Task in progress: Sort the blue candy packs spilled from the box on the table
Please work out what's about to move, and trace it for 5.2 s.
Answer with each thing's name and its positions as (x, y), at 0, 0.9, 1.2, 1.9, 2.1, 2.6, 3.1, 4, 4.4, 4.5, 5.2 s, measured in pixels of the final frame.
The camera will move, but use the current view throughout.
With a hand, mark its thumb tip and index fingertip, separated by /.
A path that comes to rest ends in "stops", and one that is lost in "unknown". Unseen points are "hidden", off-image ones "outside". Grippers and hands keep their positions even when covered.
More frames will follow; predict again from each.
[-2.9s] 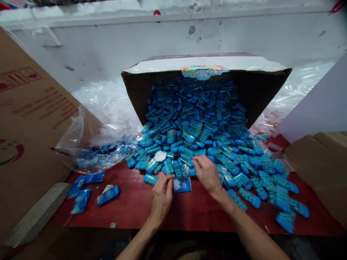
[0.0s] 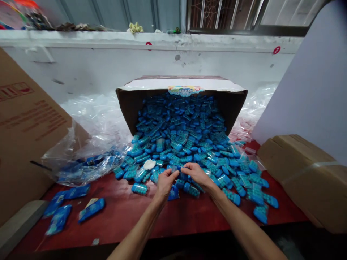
small blue printed plastic wrapper: (178, 172) (179, 166) (173, 172) (167, 176) (168, 177) (168, 177) (172, 176) (180, 177) (181, 179) (181, 179) (176, 181)
blue candy pack: hidden hidden hidden (185, 170) (183, 176) (181, 179) (180, 178) (182, 179) (184, 180) (183, 181) (178, 181)
left hand: (180, 171)/(179, 173) (175, 166)/(176, 169) (167, 170)/(168, 175) (163, 173)/(165, 180) (164, 172)/(165, 180) (164, 173)/(164, 179) (171, 175)/(174, 176) (179, 174)/(184, 175) (180, 176)/(184, 177) (180, 177)/(186, 177) (174, 178)/(178, 177)
right hand: (181, 169)/(183, 172) (185, 160)/(186, 167) (178, 180)/(181, 172) (182, 179)/(182, 164) (182, 182)/(179, 165) (181, 185)/(176, 172) (181, 185)/(179, 175) (184, 186)/(179, 162) (186, 189)/(180, 162) (186, 190)/(180, 162) (181, 184)/(176, 167)

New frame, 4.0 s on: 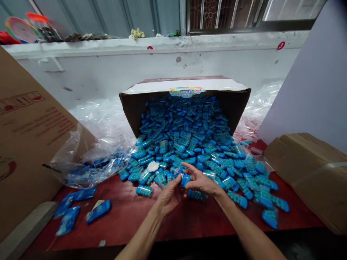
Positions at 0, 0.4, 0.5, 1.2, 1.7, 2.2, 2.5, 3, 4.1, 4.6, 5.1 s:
small blue printed plastic wrapper: (183, 179) (184, 181) (184, 181) (180, 183) (111, 187) stops
blue candy pack: (185, 181) (187, 182) (186, 183) (181, 183) (111, 187) stops
small blue printed plastic wrapper: hidden hidden hidden hidden (174, 196) (175, 194) (175, 173) (180, 173) (179, 180) stops
left hand: (182, 176)/(187, 177) (183, 178)/(188, 179) (184, 179)/(189, 178) (177, 180)/(182, 179) (126, 195)/(132, 191) (169, 191)/(167, 198) (178, 174)/(178, 176) (184, 172)/(183, 173) (176, 179)/(178, 182) stops
right hand: (187, 188)/(182, 163) (189, 192)/(183, 164) (189, 192)/(183, 164) (184, 186)/(179, 168) (182, 192)/(180, 191) (182, 186)/(179, 187) (184, 173)/(184, 175) (184, 168)/(186, 174) (198, 172)/(198, 163) (196, 175)/(197, 165) (195, 175)/(197, 165)

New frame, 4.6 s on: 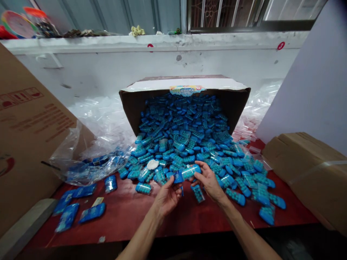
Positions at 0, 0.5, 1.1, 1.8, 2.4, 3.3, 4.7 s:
small blue printed plastic wrapper: (178, 178) (177, 177) (175, 177) (176, 176) (180, 175) (181, 170) (106, 202)
blue candy pack: (190, 172) (191, 172) (194, 173) (192, 175) (189, 175) (183, 170) (106, 202)
left hand: (174, 176)/(178, 180) (174, 175)/(175, 179) (171, 176)/(174, 182) (172, 176)/(177, 181) (179, 174)/(180, 176) (185, 174)/(187, 177) (171, 192)/(170, 198)
right hand: (195, 172)/(196, 163) (194, 173)/(196, 163) (198, 173)/(202, 167) (194, 175)/(198, 169) (190, 177)/(194, 170) (189, 174)/(185, 165) (178, 195)/(179, 196)

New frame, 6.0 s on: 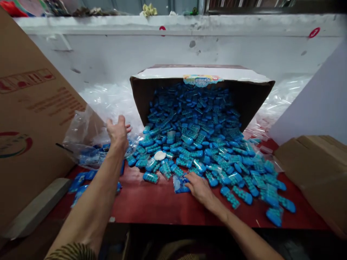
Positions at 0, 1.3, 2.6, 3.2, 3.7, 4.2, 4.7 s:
small blue printed plastic wrapper: (181, 183) (199, 173) (189, 179) (191, 176) (193, 173) (197, 177) (197, 178)
blue candy pack: hidden hidden (208, 167) (204, 175) (197, 175) (198, 179) (198, 179)
large clear plastic bag: (93, 140) (106, 141) stops
left hand: (125, 116)/(121, 116) (197, 169)/(194, 173) (183, 172)/(186, 181) (186, 172)/(188, 178) (190, 172)/(192, 174) (191, 174)/(197, 176) (192, 173)/(198, 175)
right hand: (187, 183)/(184, 179) (200, 165)/(200, 173) (208, 174)/(208, 165) (202, 181)/(208, 172) (197, 181)/(200, 173) (200, 185)/(195, 167) (199, 183)/(197, 166)

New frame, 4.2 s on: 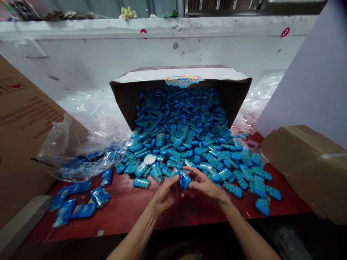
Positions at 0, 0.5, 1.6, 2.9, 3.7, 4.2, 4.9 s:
small blue printed plastic wrapper: (183, 179) (183, 180) (180, 182) (93, 175) stops
blue candy pack: (184, 181) (184, 181) (183, 184) (93, 175) stops
left hand: (180, 176)/(186, 177) (181, 176)/(187, 177) (183, 182)/(187, 177) (178, 178)/(179, 179) (175, 183)/(176, 184) (171, 179)/(168, 179) (178, 177)/(177, 178)
right hand: (188, 187)/(183, 169) (187, 185)/(186, 167) (187, 193)/(184, 171) (183, 178)/(179, 175) (181, 173)/(184, 183) (186, 175)/(185, 175) (180, 177)/(181, 166)

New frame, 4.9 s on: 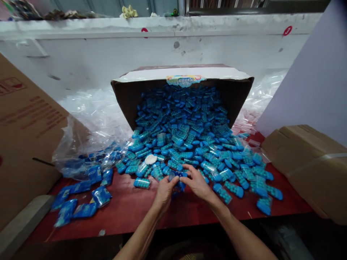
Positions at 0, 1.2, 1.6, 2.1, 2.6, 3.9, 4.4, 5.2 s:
small blue printed plastic wrapper: (178, 177) (173, 179) (176, 181) (178, 171) (179, 165) (180, 177) (179, 177) (110, 179)
blue candy pack: hidden (190, 174) (189, 179) (186, 172) (182, 165) (183, 177) (182, 178) (110, 179)
left hand: (179, 177)/(178, 178) (169, 177)/(170, 183) (173, 178)/(173, 184) (174, 169)/(178, 174) (180, 166)/(185, 170) (183, 175)/(183, 178) (182, 175)/(186, 180) (144, 178)/(146, 176)
right hand: (182, 176)/(183, 165) (193, 180)/(190, 173) (192, 186)/(187, 178) (189, 178)/(187, 170) (188, 167)/(185, 153) (187, 179)/(186, 166) (187, 178)/(184, 171) (177, 185)/(175, 182)

